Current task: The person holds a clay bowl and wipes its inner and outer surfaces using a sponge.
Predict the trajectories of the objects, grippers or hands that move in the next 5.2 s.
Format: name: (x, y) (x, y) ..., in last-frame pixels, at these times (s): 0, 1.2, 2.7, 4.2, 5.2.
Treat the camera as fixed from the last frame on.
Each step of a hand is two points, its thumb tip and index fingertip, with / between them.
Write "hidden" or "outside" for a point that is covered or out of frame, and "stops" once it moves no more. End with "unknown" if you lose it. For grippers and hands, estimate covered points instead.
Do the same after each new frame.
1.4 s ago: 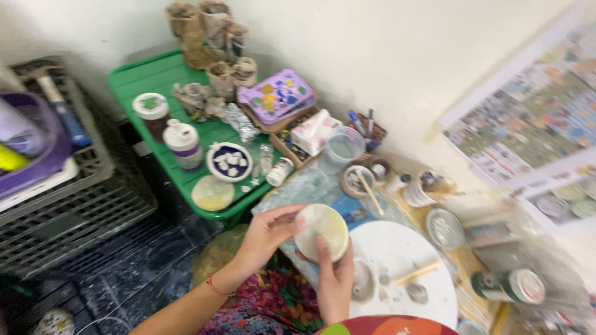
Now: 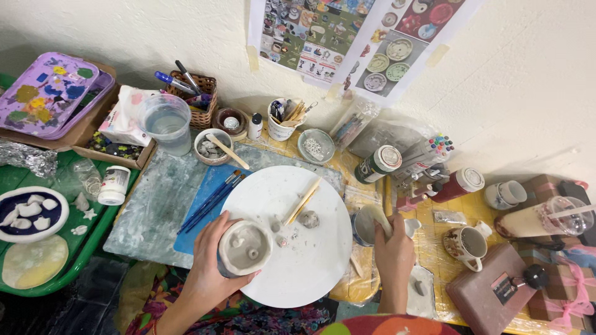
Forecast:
small gray clay bowl: (245, 248) (262, 246) (278, 222) (319, 247) (317, 247)
round yellow-green sponge: (376, 223) (384, 234) (413, 248) (341, 288) (329, 293)
left hand: (256, 275)/(224, 214) (273, 272)/(248, 214) (274, 245)/(282, 191) (302, 218)/(334, 223) (300, 220)/(334, 226)
right hand: (378, 222)/(386, 222) (388, 238)/(395, 232) (431, 259)/(414, 232) (339, 317)/(354, 263) (317, 295)/(329, 280)

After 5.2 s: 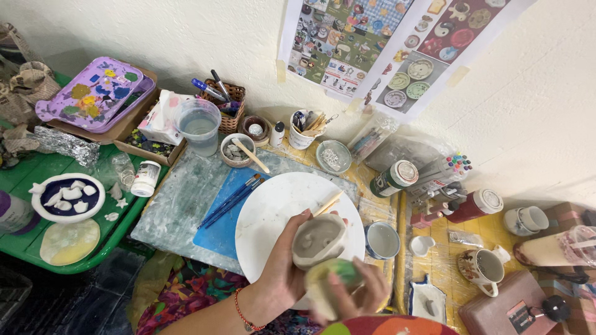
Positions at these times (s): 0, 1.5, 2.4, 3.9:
small gray clay bowl: (319, 241) (301, 234) (304, 236) (312, 251)
round yellow-green sponge: (331, 286) (311, 278) (321, 273) (341, 289)
left hand: (303, 215)/(335, 222) (284, 209)/(300, 212) (283, 208)/(308, 211) (290, 212)/(311, 216)
right hand: (319, 288)/(331, 274) (307, 291)/(309, 262) (321, 285)/(318, 258) (373, 297)/(343, 289)

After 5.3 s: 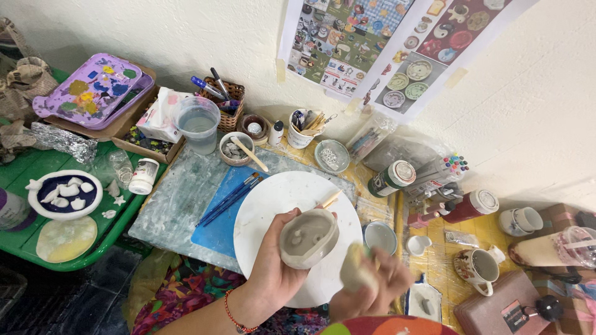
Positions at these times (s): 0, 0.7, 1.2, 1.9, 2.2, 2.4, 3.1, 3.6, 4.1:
small gray clay bowl: (308, 238) (321, 236) (315, 238) (304, 232) (315, 231) (329, 242) (324, 263) (317, 261) (313, 248)
round yellow-green sponge: (359, 270) (346, 282) (358, 250) (334, 288) (360, 253) (376, 248) (392, 266) (351, 263) (320, 300)
left hand: (291, 213)/(319, 210) (285, 217)/(306, 211) (303, 213)/(307, 195) (291, 206)/(287, 198) (304, 220)/(299, 184) (311, 238)/(324, 204) (321, 226)/(340, 235) (318, 225)/(335, 228) (309, 214)/(329, 221)
right hand: (363, 272)/(359, 255) (355, 297)/(342, 263) (385, 262)/(356, 232) (334, 287)/(348, 263) (337, 249)/(357, 225) (357, 246)/(366, 219) (383, 262)/(391, 226) (346, 270)/(346, 245) (311, 300)/(319, 279)

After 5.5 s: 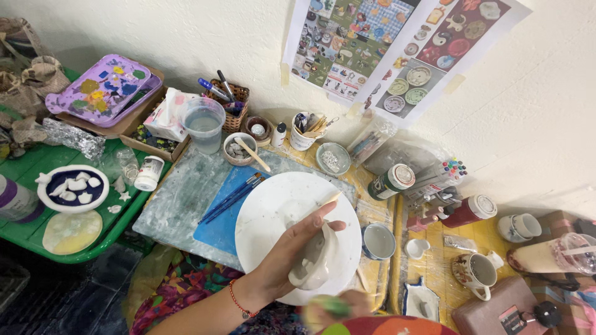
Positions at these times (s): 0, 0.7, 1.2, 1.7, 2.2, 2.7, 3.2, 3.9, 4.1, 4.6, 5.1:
small gray clay bowl: (314, 257) (311, 265) (312, 256) (307, 261) (307, 256) (309, 264) (299, 240) (295, 265) (294, 261) (295, 246) (318, 245)
round yellow-green sponge: (326, 310) (348, 272) (303, 310) (350, 260) (320, 306) (370, 263) (305, 278) (345, 247) (328, 267) (309, 302) (373, 253)
left hand: (315, 219)/(334, 209) (318, 225)/(332, 207) (313, 221)/(329, 206) (319, 232)/(312, 187) (314, 227)/(305, 189) (316, 228)/(326, 205) (292, 213)/(305, 198) (305, 226)/(326, 210) (298, 222)/(318, 208) (290, 211)/(309, 200) (304, 234)/(300, 198)
right hand: (313, 307)/(321, 280) (351, 281)/(341, 259) (294, 306)/(303, 289) (357, 269)/(345, 246) (308, 294)/(314, 297) (369, 269)/(361, 246) (294, 291)/(299, 270) (362, 249)/(341, 227) (332, 282)/(318, 254) (293, 297)/(297, 281) (345, 254)/(375, 226)

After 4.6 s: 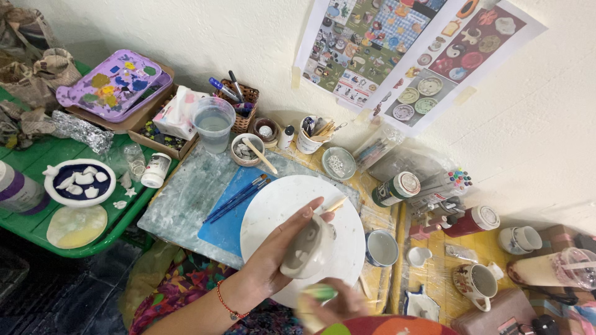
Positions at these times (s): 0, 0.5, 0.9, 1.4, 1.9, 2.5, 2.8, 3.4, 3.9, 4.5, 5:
small gray clay bowl: (308, 247) (330, 246) (327, 256) (324, 255) (318, 254) (333, 257) (332, 259) (332, 254) (326, 257) (331, 245) (333, 253)
round yellow-green sponge: (317, 303) (384, 257) (374, 233) (366, 245) (348, 276) (371, 288) (362, 292) (386, 282) (359, 282) (324, 294) (377, 264)
left hand: (306, 212)/(323, 202) (320, 235)/(314, 199) (334, 249)/(346, 232) (328, 238)/(343, 244) (323, 236)/(337, 245) (334, 247)/(350, 232) (334, 248)/(348, 232) (328, 246)/(341, 243) (326, 247)/(340, 239) (328, 238)/(341, 237) (334, 243)/(347, 233)
right hand: (301, 297)/(305, 282) (356, 257)/(386, 231) (350, 246)/(368, 210) (373, 245)/(359, 229) (340, 283)/(344, 261) (355, 281)/(379, 279) (349, 279)/(365, 275) (386, 274)/(380, 253) (363, 304)/(357, 269) (334, 303)/(318, 287) (385, 267)/(369, 244)

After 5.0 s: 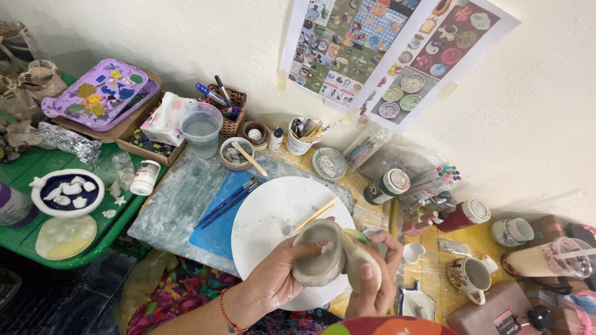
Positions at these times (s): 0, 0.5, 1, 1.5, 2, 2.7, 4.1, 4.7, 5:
round yellow-green sponge: (361, 262) (330, 287) (325, 295) (356, 274) (302, 297) (362, 261) (359, 268) (350, 277) (328, 291)
left hand: (318, 243)/(332, 232) (312, 240)/(324, 232) (318, 240)/(333, 237) (315, 252)/(335, 233) (314, 241)/(327, 237) (313, 256)/(335, 240) (310, 244)/(327, 241) (310, 245)/(324, 240) (306, 241)/(321, 237)
right hand: (369, 264)/(354, 242) (324, 298)/(327, 276) (323, 306)/(319, 286) (357, 283)/(350, 259) (293, 310)/(298, 288) (371, 262)/(356, 245) (333, 294)/(349, 280) (339, 294)/(342, 264) (306, 310)/(315, 285)

